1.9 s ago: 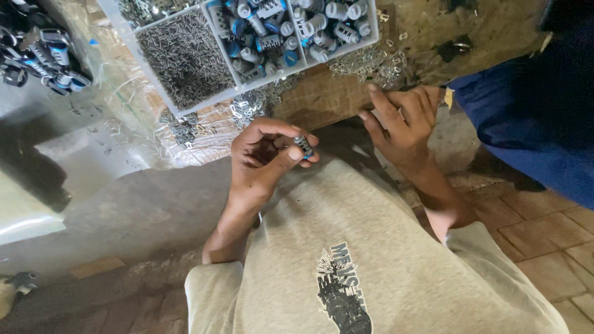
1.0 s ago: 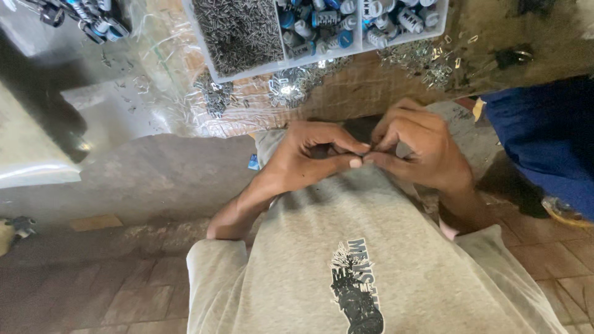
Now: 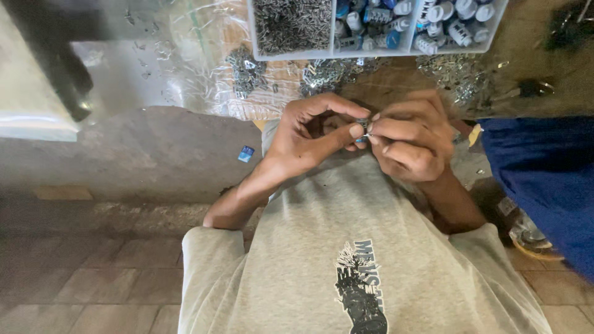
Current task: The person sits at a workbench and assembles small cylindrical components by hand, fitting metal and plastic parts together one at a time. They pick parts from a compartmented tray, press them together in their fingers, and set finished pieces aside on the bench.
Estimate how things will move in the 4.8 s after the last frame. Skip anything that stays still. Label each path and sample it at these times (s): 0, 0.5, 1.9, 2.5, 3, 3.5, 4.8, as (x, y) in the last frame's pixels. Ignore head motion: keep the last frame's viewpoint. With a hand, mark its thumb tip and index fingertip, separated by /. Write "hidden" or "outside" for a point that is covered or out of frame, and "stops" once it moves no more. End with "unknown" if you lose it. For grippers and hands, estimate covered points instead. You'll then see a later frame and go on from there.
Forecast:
grey lock cylinder with blue end: (362, 133) (337, 129) (336, 122) (344, 128) (316, 117) (215, 103) (220, 121)
left hand: (357, 131)/(364, 115) (333, 137)/(335, 124) (334, 131)/(337, 113) (339, 130)/(345, 112) (311, 119)/(310, 100) (212, 105)/(201, 90) (220, 123)/(213, 105)
right hand: (364, 128)/(388, 143) (348, 132)/(358, 90) (355, 126)/(357, 122) (349, 129)/(365, 140) (338, 126)/(346, 101) (270, 130)/(276, 93) (255, 122)/(251, 92)

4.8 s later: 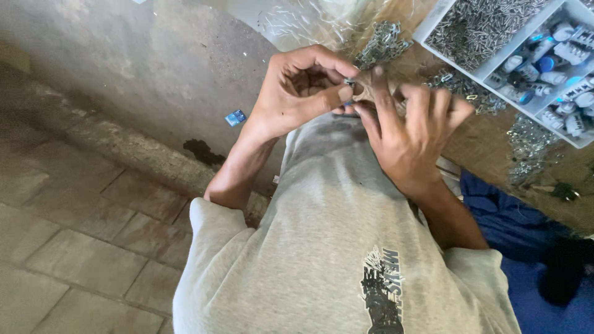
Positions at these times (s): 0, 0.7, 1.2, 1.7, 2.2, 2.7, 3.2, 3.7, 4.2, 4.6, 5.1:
grey lock cylinder with blue end: (349, 94) (391, 124) (415, 162) (448, 165) (472, 174) hidden hidden hidden hidden hidden hidden
key with black head: hidden hidden hidden (589, 204) (491, 179) hidden hidden hidden hidden hidden hidden
left hand: (348, 95)/(352, 74) (385, 124)/(395, 105) (406, 170)/(423, 147) (441, 176)/(446, 161) (445, 175)/(476, 161) (436, 140)/(442, 118) (460, 138)/(465, 127) (431, 134)/(438, 122) (393, 108)/(402, 92) (403, 101)/(411, 83) (479, 110)/(489, 95)
right hand: (360, 110)/(379, 82) (389, 126)/(408, 144) (504, 191)/(512, 179) (585, 208)/outside (484, 168)/(507, 149) outside outside (444, 161)/(444, 138) (343, 110)/(358, 90) (343, 95)/(360, 70) (398, 100)/(419, 68)

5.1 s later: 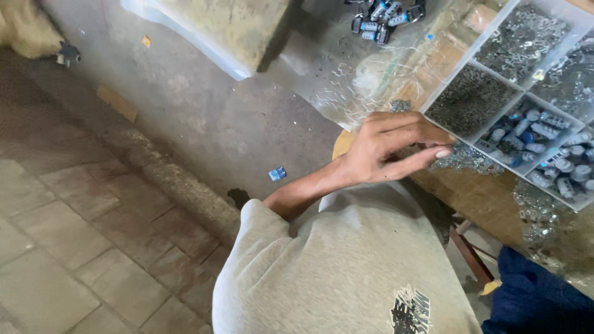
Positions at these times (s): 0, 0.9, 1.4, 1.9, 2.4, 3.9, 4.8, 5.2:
left hand: (444, 153)/(447, 142) (441, 153)/(441, 143) (453, 156)/(454, 149) (447, 160)/(445, 152) (439, 159)/(437, 150) (473, 125)/(489, 109) (464, 121)/(478, 103) (473, 127)/(491, 109)
right hand: (399, 151)/(414, 131) outside outside outside outside (429, 165)/(474, 153) (493, 121)/(502, 122) (486, 127)/(499, 128)

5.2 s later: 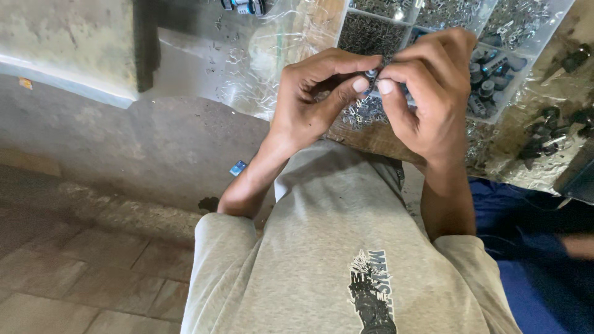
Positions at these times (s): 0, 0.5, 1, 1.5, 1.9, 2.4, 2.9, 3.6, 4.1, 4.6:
grey lock cylinder with blue end: (371, 79) (373, 82) (369, 83) (370, 91) (370, 88) (366, 86) (365, 82) (361, 89) (343, 73) (357, 78)
left hand: (366, 82)/(375, 60) (368, 84)/(376, 59) (366, 88)/(371, 67) (364, 95)/(371, 69) (366, 95)/(371, 71) (362, 89)/(368, 68) (361, 88)/(362, 70) (355, 95)/(358, 75) (336, 77)/(338, 56) (351, 83)/(354, 63)
right hand: (378, 78)/(389, 75) (381, 77)/(390, 77) (375, 81)/(388, 81) (381, 84)/(389, 84) (376, 84)/(388, 84) (374, 85)/(384, 82) (368, 81)/(380, 83) (367, 81)/(389, 76) (384, 54)/(395, 57) (370, 75)/(377, 76)

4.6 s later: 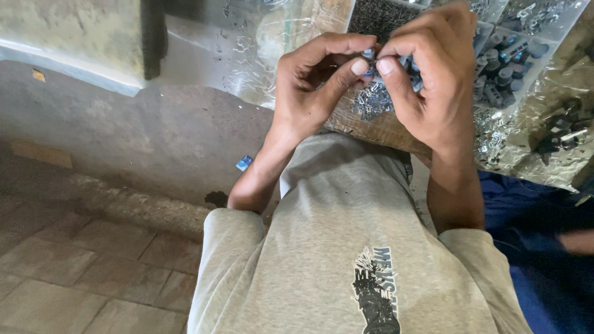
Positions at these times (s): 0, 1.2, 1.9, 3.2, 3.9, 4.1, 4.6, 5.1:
grey lock cylinder with blue end: (368, 62) (372, 70) (357, 74) (395, 152) (409, 166) (408, 167) (405, 159) (409, 160)
left hand: (362, 67)/(366, 45) (367, 74)/(372, 51) (344, 72)/(348, 55) (390, 152)/(395, 137) (401, 166)/(412, 152) (402, 173)/(410, 162) (402, 160)/(409, 150) (405, 162)/(414, 151)
right hand: (383, 58)/(390, 58) (380, 63)/(391, 65) outside/(583, 117) (421, 160)/(447, 144) (424, 164)/(437, 165) (414, 168)/(428, 168) (422, 158)/(425, 156) (412, 160)/(428, 173)

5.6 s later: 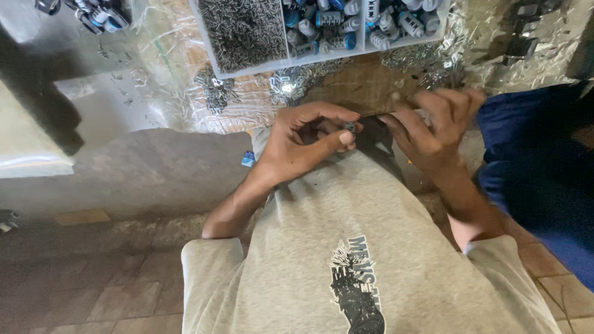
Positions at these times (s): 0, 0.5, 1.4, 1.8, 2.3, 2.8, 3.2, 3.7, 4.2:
grey lock cylinder with blue end: (350, 129) (342, 127) (341, 130) (332, 125) (292, 127) (313, 131) (312, 133) (303, 124) (313, 130)
left hand: (347, 135)/(354, 118) (339, 132)/(345, 114) (334, 130)/(342, 111) (330, 130)/(333, 111) (294, 133)/(292, 113) (311, 133)/(311, 114) (309, 140)/(310, 125) (303, 131)/(303, 111) (311, 135)/(312, 115)
right hand: (378, 116)/(394, 103) (380, 115)/(386, 106) (364, 125)/(362, 130) (338, 137)/(351, 144) (328, 122)/(330, 96) (318, 126)/(325, 124) (334, 135)/(337, 84) (327, 116)/(332, 112) (316, 129)/(324, 125)

